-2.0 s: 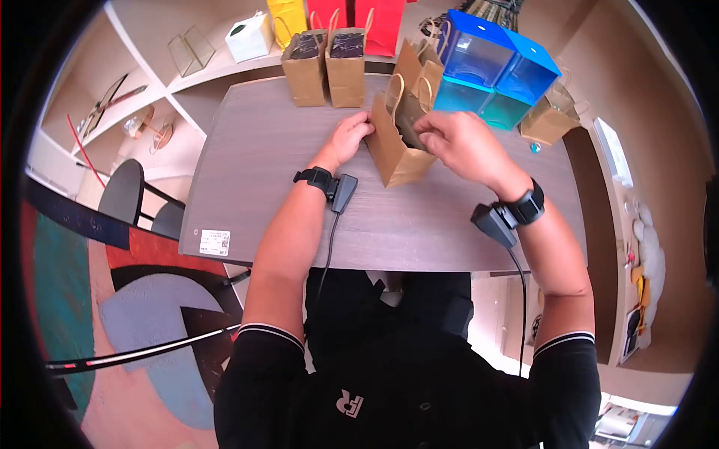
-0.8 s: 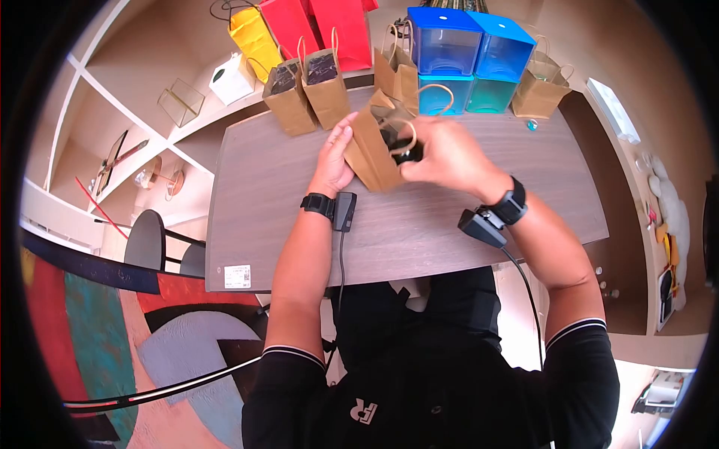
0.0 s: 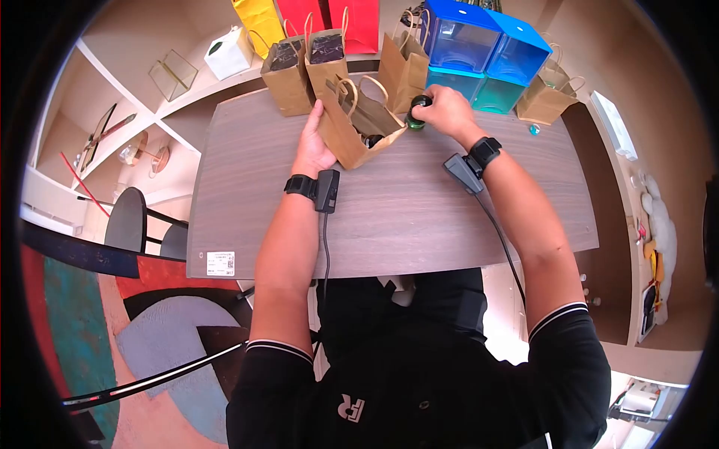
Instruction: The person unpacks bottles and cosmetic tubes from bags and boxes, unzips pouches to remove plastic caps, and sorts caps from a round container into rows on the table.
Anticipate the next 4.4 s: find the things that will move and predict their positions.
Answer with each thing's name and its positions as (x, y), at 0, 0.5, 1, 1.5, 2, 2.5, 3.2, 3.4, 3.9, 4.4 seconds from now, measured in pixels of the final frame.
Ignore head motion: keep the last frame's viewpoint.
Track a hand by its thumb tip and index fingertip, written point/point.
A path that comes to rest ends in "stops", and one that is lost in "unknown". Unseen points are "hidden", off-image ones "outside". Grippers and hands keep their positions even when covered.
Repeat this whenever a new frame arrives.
brown paper bag: (359, 128) (363, 130) (364, 138) (364, 136) (355, 124) (355, 124) (367, 129) (366, 122) (384, 86) (372, 77)
small brown bottle: (379, 142) (380, 145) (400, 136) (423, 126) (446, 117) (431, 110) (433, 104) stops
right hand: (416, 109)/(427, 101) (412, 87)/(425, 87) (403, 166)/(406, 159) (404, 151)/(414, 144) (452, 107)/(459, 107) (434, 99)/(440, 92) (392, 146)/(388, 122) (392, 138)/(396, 124) (396, 91)/(405, 80) (379, 66)/(389, 62)

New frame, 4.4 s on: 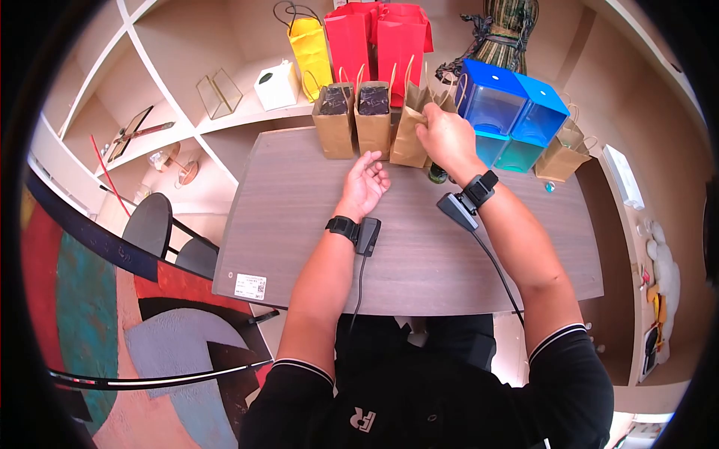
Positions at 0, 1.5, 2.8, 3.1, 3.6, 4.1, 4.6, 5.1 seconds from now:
yellow L'Occitane paper bag: (311, 56) (311, 56) (310, 29) outside (303, 187) (390, 225) (411, 222) (425, 223)
left hand: (365, 153)/(378, 155) (289, 69)/(286, 69) (288, 7)/(285, 9) outside (246, 159)/(241, 136) (406, 256)/(386, 230) (393, 251)/(387, 218) (373, 217)/(372, 222)
right hand: (423, 127)/(431, 123) (504, 195)/(501, 200) (503, 197)/(501, 201) (502, 196)/(500, 201) (509, 195)/(504, 196) (463, 271)/(447, 250) (437, 226)/(441, 215) (475, 236)/(469, 223)

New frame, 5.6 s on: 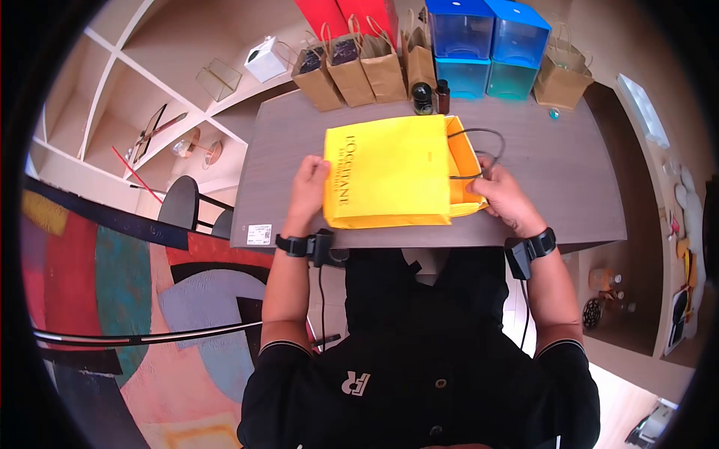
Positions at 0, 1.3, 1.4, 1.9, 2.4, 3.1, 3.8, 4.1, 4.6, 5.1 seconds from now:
yellow L'Occitane paper bag: (388, 172) (275, 207) (287, 193) (286, 168) (259, 175) (203, 16) (281, 30) (285, 40) stops
left hand: (325, 163)/(326, 168) (284, 186)/(289, 188) (290, 184)/(295, 187) (266, 194)/(248, 173) (236, 219)/(227, 209) (191, 44)/(184, 47) (267, 39)/(256, 32) (244, 31)/(227, 21) (326, 89)/(333, 86) (427, 146)/(434, 140)
right hand: (471, 186)/(463, 167) (374, 231)/(324, 181) (358, 246)/(295, 207) (327, 220)/(324, 213) (359, 191)/(341, 172) (533, 180)/(536, 181) (535, 179)/(536, 183) (534, 179)/(536, 181) (537, 169)/(538, 169) (469, 198)/(482, 190)

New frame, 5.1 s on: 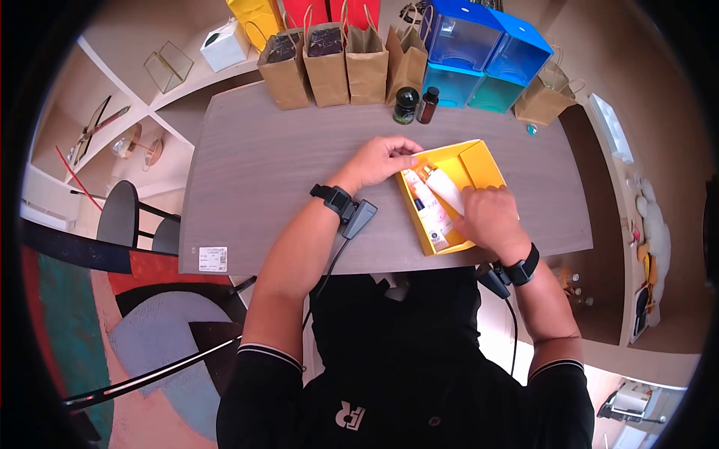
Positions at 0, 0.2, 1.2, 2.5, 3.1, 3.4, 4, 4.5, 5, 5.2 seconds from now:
large white tube: (445, 189) (451, 184) (457, 93) stops
small pink tube: (424, 196) (424, 196) (424, 196) (415, 186) (488, 120) (486, 116) (467, 104) stops
right hand: (458, 218)/(471, 210) (474, 203)/(481, 196) (469, 87)/(461, 74) (427, 203)/(435, 196) (496, 125)/(505, 125) (488, 110)/(492, 105) (475, 99)/(472, 97) (457, 149)/(461, 148) (422, 199)/(437, 194) (428, 183)/(444, 183)

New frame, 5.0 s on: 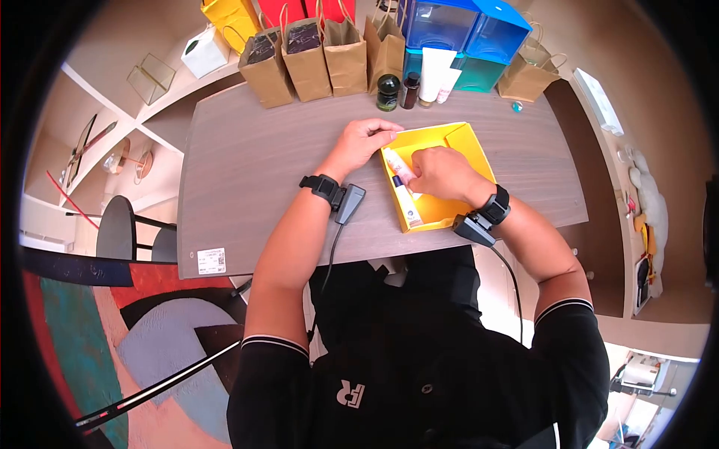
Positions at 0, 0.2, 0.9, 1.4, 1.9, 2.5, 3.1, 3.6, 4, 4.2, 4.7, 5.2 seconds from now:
small pink tube: (400, 168) (406, 163) (483, 123) (477, 111) (476, 92) (465, 86) stops
pair of small white tubes with dark caps: (407, 202) (407, 202) (407, 202) (407, 202) (407, 202) (407, 202) (407, 202) (407, 202) (408, 199) (410, 185) (474, 115) (487, 106)
right hand: (409, 182)/(424, 176) (413, 165)/(430, 165) (493, 80)/(490, 76) (482, 122)/(486, 114) (473, 95)/(467, 88) (461, 89)/(457, 85) (460, 91)/(455, 85) (485, 121)/(476, 112) (412, 202)/(426, 194) (420, 196)/(428, 188) (476, 132)/(481, 132) (493, 119)/(497, 107)

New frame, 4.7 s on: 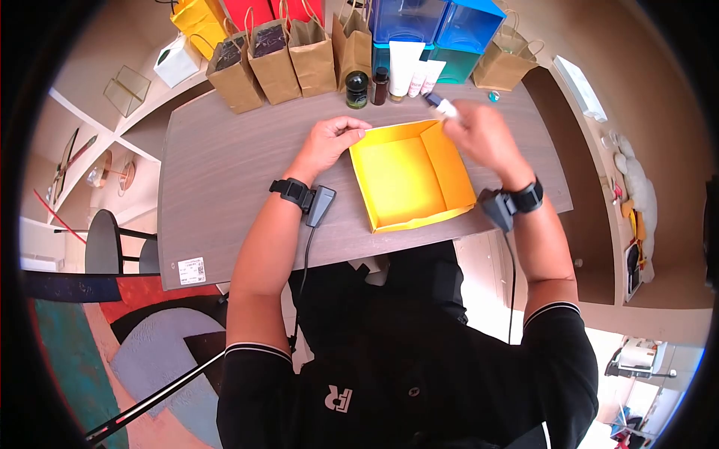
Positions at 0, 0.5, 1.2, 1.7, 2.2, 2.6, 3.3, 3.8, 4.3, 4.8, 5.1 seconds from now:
yellow L'Occitane paper bag: (202, 25) (202, 25) (202, 25) (202, 25) (202, 25) (202, 25) (200, 18) hidden (209, 213) (229, 230) (224, 233)
open yellow box: (411, 175) (411, 175) (411, 175) (404, 176) (394, 170) (399, 170) (399, 166) (397, 169) (400, 195) (386, 246) (385, 258)
pair of small white tubes with dark caps: (444, 107) (461, 98) (453, 94) stops
left hand: (362, 132)/(367, 130) (363, 131)/(368, 129) (364, 132)/(370, 130) (360, 129)/(363, 129) (318, 115)/(319, 113) (172, 40)/(166, 28) (173, 24)/(169, 21) unknown
right hand: (447, 124)/(453, 125) (468, 110)/(472, 97) (467, 106)/(465, 91) (462, 152)/(455, 144) (452, 174)/(439, 147) (465, 170)/(448, 142) (468, 165)/(448, 141) (463, 172)/(447, 145) (471, 176)/(442, 159) (446, 211)/(420, 195) (442, 219)/(415, 203)

